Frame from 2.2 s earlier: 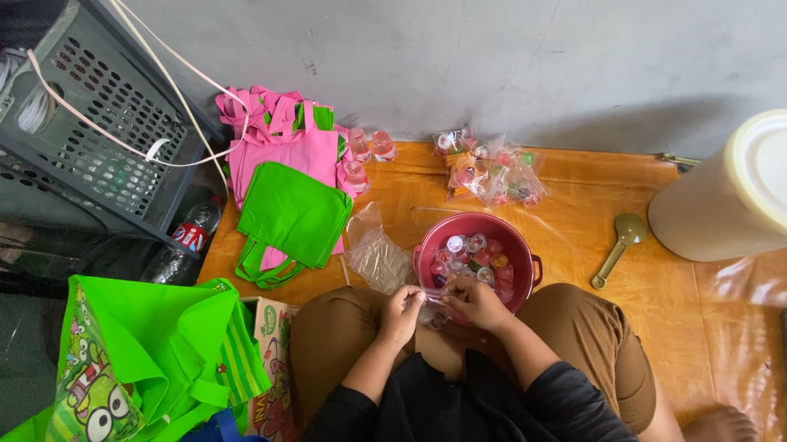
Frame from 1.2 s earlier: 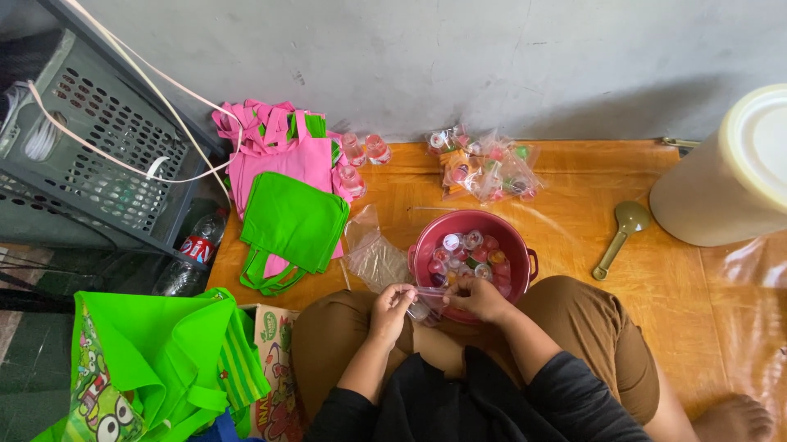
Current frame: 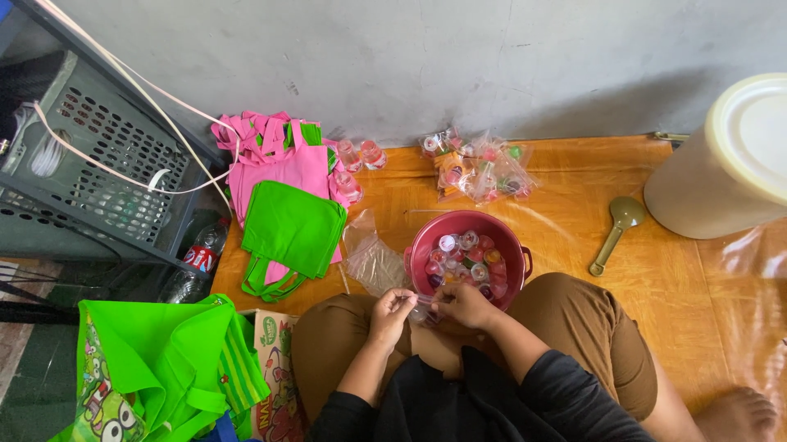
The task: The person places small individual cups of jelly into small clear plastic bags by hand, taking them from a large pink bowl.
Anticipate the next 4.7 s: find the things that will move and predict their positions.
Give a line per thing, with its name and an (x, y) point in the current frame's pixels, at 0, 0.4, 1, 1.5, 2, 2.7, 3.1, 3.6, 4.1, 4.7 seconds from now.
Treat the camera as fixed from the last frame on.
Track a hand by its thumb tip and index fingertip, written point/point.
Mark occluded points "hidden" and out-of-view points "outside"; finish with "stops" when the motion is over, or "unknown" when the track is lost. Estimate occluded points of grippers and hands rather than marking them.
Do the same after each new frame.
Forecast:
small clear plastic bag of jelly cups: (423, 309) (425, 310) (428, 311) (425, 309) (420, 300) (416, 160) stops
empty clear plastic bag: (365, 244) (365, 244) (365, 244) (365, 244) (365, 244) (365, 244) (365, 244) (365, 244) (360, 240) (408, 240)
left hand: (413, 298)/(410, 293) (416, 298)/(414, 293) (419, 300)/(418, 294) (417, 297)/(420, 292) (383, 283)/(393, 280) (373, 277)/(354, 260) (368, 269)/(360, 266) (366, 263)/(351, 243) (362, 257)/(362, 251) (413, 256)/(408, 251)
right hand: (432, 307)/(432, 304) (431, 308)/(431, 304) (431, 307)/(431, 305) (431, 298)/(431, 297) (428, 292)/(423, 291) (487, 240)/(483, 236) (473, 239)/(470, 236) (469, 240)/(465, 237) (466, 246)/(463, 243) (436, 264)/(432, 253)

